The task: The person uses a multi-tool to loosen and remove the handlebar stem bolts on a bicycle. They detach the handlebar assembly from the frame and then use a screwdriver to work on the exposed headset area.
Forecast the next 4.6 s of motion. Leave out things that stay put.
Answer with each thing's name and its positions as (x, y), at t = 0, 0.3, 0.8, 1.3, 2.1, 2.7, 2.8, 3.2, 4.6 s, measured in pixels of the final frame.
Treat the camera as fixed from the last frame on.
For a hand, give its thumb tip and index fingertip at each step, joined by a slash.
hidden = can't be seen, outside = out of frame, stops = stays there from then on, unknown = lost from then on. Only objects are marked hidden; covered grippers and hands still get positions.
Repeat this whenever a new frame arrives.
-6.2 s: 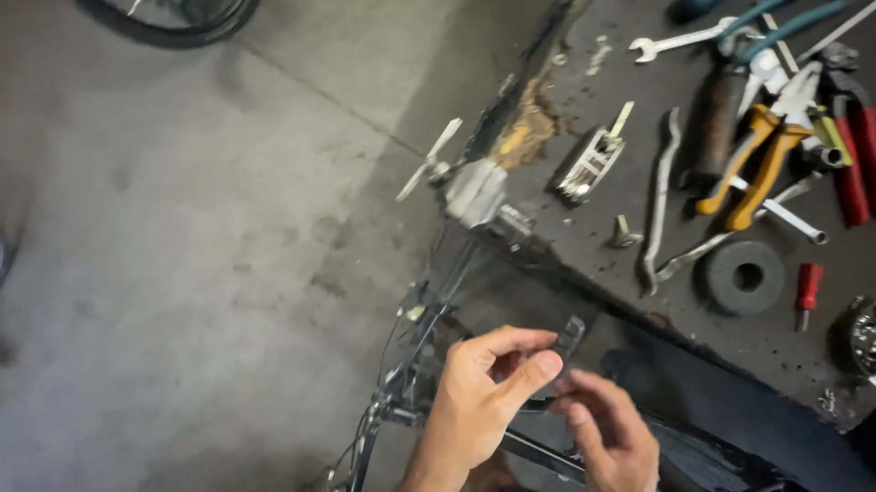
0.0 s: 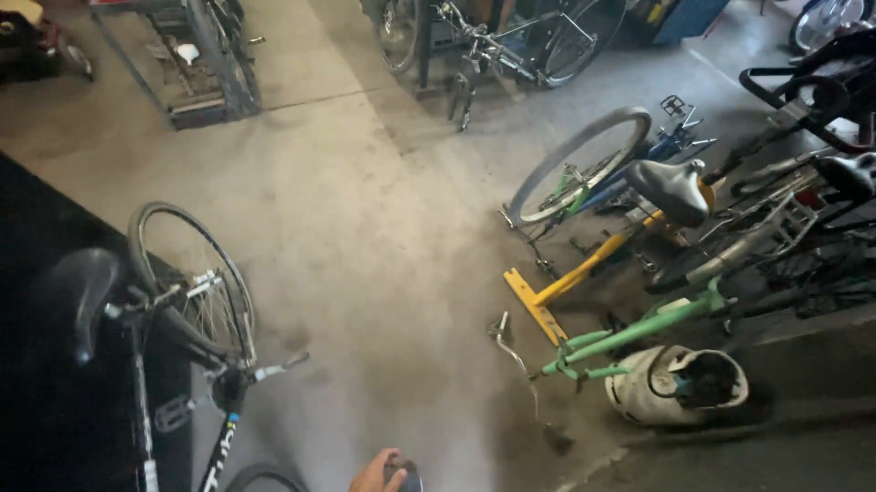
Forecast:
black bicycle frame with fork: (527, 41) (527, 41) (527, 41) (527, 41) (527, 41) (513, 44) (514, 42) (510, 48) (509, 38)
left hand: (406, 469)/(400, 449) (376, 400)/(369, 393) unknown

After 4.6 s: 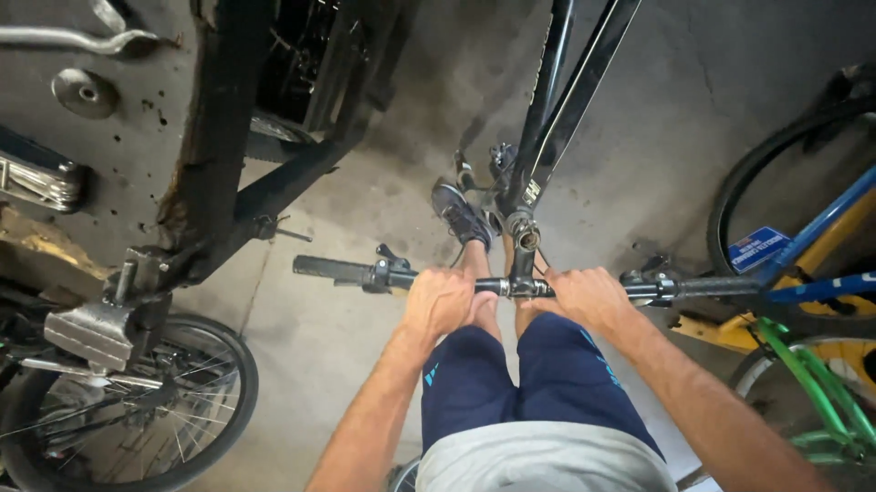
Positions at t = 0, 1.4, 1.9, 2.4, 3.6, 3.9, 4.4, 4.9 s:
black handlebar with stem: (517, 286) (522, 279) (520, 291) (522, 288) (515, 291) (523, 292) (520, 294) (495, 271)
black bicycle frame with fork: (564, 102) (554, 130) (556, 138) (549, 138) (551, 137) (556, 138) (551, 140) (545, 140)
left hand: (493, 297)/(466, 285) (483, 198)/(477, 197) (479, 221)/(487, 208) (490, 219)/(474, 200) (488, 226)/(480, 218) stops
right hand: (528, 308)/(550, 281) (510, 254)/(538, 244) (512, 264)/(532, 260) (509, 269)/(532, 253) (503, 278)/(533, 260) (515, 285)/(530, 236) (511, 285)/(533, 247) (492, 264)/(523, 222)

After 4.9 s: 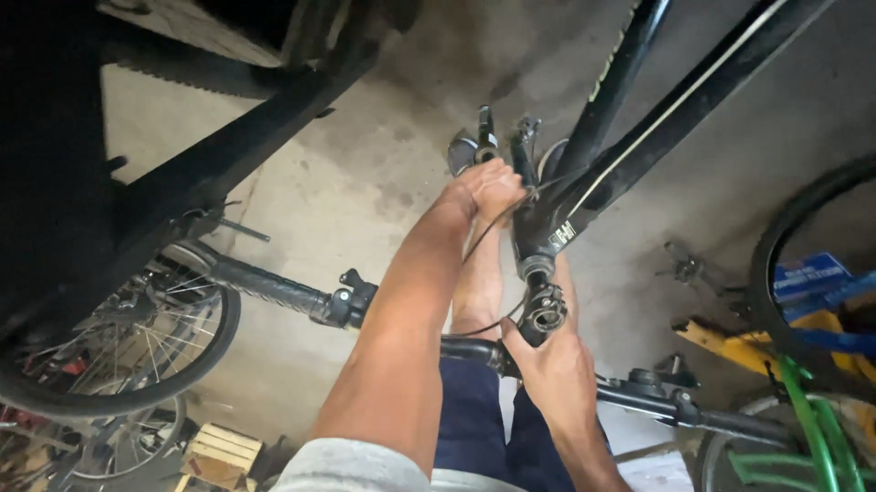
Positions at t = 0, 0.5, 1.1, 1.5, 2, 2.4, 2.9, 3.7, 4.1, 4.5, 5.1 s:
black handlebar with stem: (509, 358) (545, 393) (492, 364) (459, 352) (458, 251) (479, 199) (445, 231) stops
black bicycle frame with fork: (616, 144) (633, 129) (630, 123) (627, 144) stops
left hand: (513, 210)/(506, 207) (511, 191)/(502, 202) (495, 213)/(511, 178) (402, 271)/(374, 235) (455, 380)/(452, 369) (457, 369)/(456, 357) (485, 356)/(480, 341) (493, 353)/(486, 336) stops
right hand: (507, 323)/(560, 265) (520, 366)/(566, 275) (466, 343)/(520, 321) (450, 334)/(493, 321) (452, 248)/(468, 239) (476, 217)/(467, 215) (508, 327)/(508, 324) (542, 279)/(543, 259) (540, 278)/(541, 262) (522, 296)/(533, 256) (529, 282)/(537, 260)

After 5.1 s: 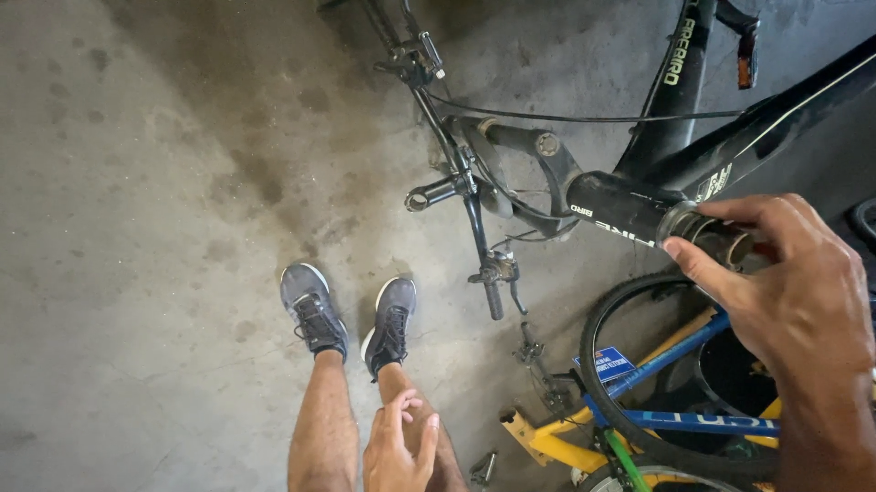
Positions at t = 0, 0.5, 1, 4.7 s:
left hand: (433, 417)/(416, 393) (435, 417)/(418, 393) (435, 419)/(416, 393) outside
right hand: (671, 248)/(703, 211) (682, 264)/(713, 218) (676, 272)/(710, 213) unknown

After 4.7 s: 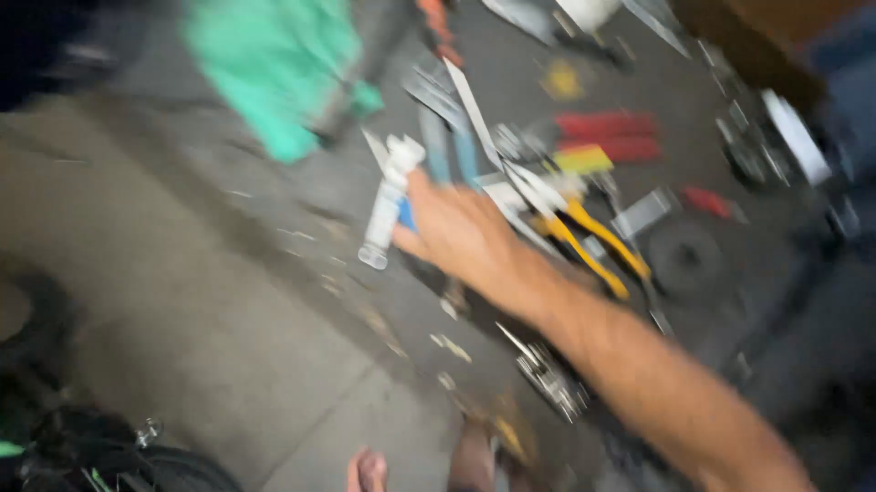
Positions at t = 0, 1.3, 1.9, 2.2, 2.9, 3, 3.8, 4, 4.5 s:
black bicycle frame with fork: (697, 444) (697, 444) (697, 444) (697, 444) (697, 444) (697, 444) (697, 444) (697, 444) (682, 461)
blue-handled screwdriver: (402, 205) outside outside outside outside outside outside stops
left hand: (378, 469)/(369, 454) outside outside outside outside outside outside outside/(675, 461) outside/(684, 462)
right hand: (390, 233)/(411, 187) outside outside outside outside outside outside outside outside

